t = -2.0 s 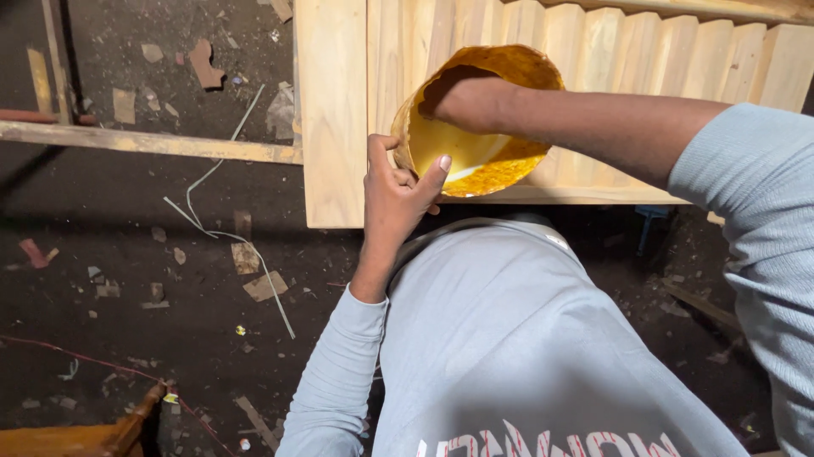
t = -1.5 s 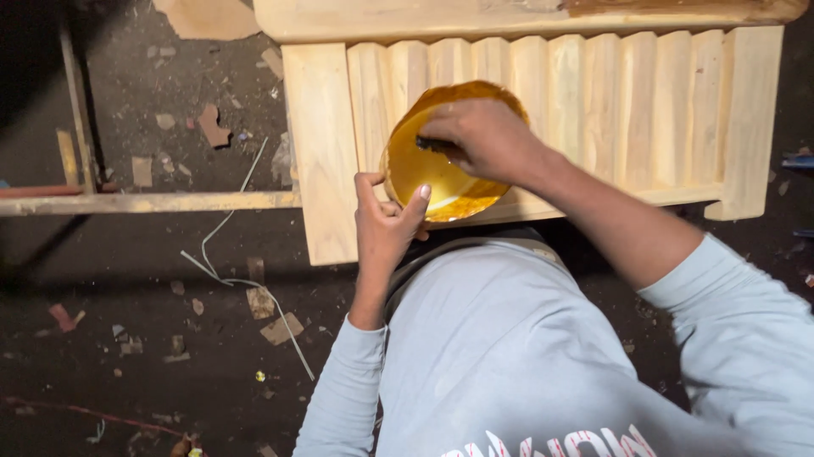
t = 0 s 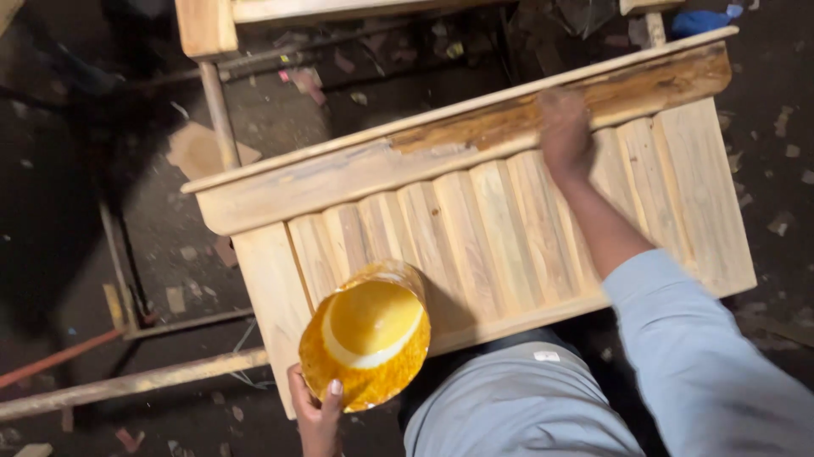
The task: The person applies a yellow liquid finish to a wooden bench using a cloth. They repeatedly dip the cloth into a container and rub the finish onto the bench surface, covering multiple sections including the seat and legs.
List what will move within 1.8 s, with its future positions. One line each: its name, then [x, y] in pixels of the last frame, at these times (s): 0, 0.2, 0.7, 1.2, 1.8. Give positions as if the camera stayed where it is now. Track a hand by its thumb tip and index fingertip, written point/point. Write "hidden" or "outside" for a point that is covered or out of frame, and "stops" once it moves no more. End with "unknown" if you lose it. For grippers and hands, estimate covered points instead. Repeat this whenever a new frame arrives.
yellow-stained plastic container: [366, 335] [363, 335] [358, 332] [360, 331] [351, 327]
small dark blue cloth: hidden hidden [439, 155] [580, 117] [584, 118]
left hand: [335, 380]/[316, 361] [331, 377]/[316, 361] [326, 379]/[308, 355] [329, 377]/[303, 352] [311, 356]/[288, 330]
right hand: [544, 114]/[533, 100] [436, 172]/[415, 154] [454, 178]/[433, 163] [575, 134]/[559, 122] [591, 143]/[568, 125]

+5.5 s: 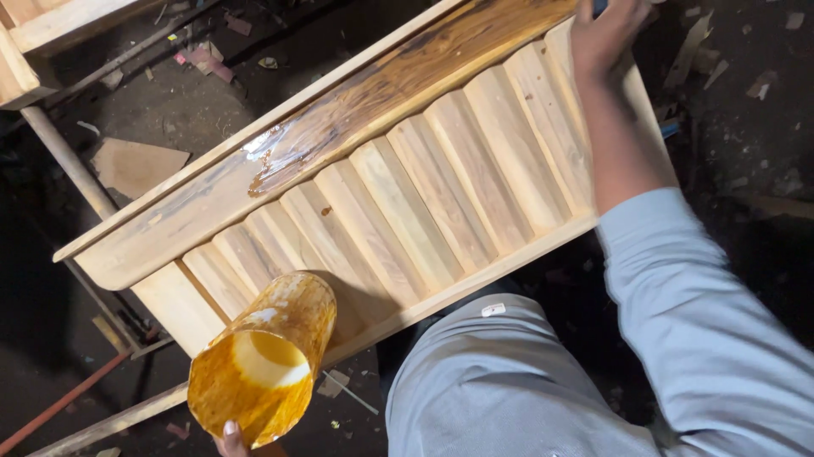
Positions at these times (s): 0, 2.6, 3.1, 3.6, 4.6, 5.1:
yellow-stained plastic container: [263, 362] [264, 360] [259, 357] [264, 360] [216, 413] [208, 422]
small dark blue cloth: [599, 8] hidden hidden hidden hidden [202, 237]
left hand: [225, 423]/[214, 384] [234, 425]/[225, 390] [228, 401]/[219, 371] [238, 414]/[226, 389] outside/[178, 442] outside

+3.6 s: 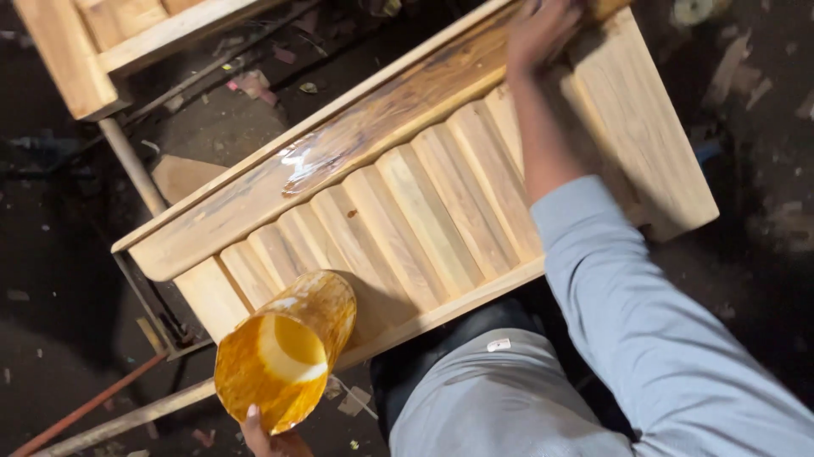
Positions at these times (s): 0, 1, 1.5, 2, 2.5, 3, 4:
yellow-stained plastic container: [285, 354] [237, 402] [229, 413] [229, 414] [222, 419] [225, 414] [222, 420]
small dark blue cloth: hidden hidden [237, 233] [257, 203] [248, 213] [252, 205] [258, 190]
left hand: [257, 403]/[248, 380] outside/[200, 429] outside/[195, 447] outside/[190, 446] stops
right hand: [546, 4]/outside [288, 193]/[288, 170] [248, 247]/[213, 220] [266, 202]/[242, 198] [280, 232]/[236, 219] [287, 219]/[243, 228] [301, 206]/[259, 195]

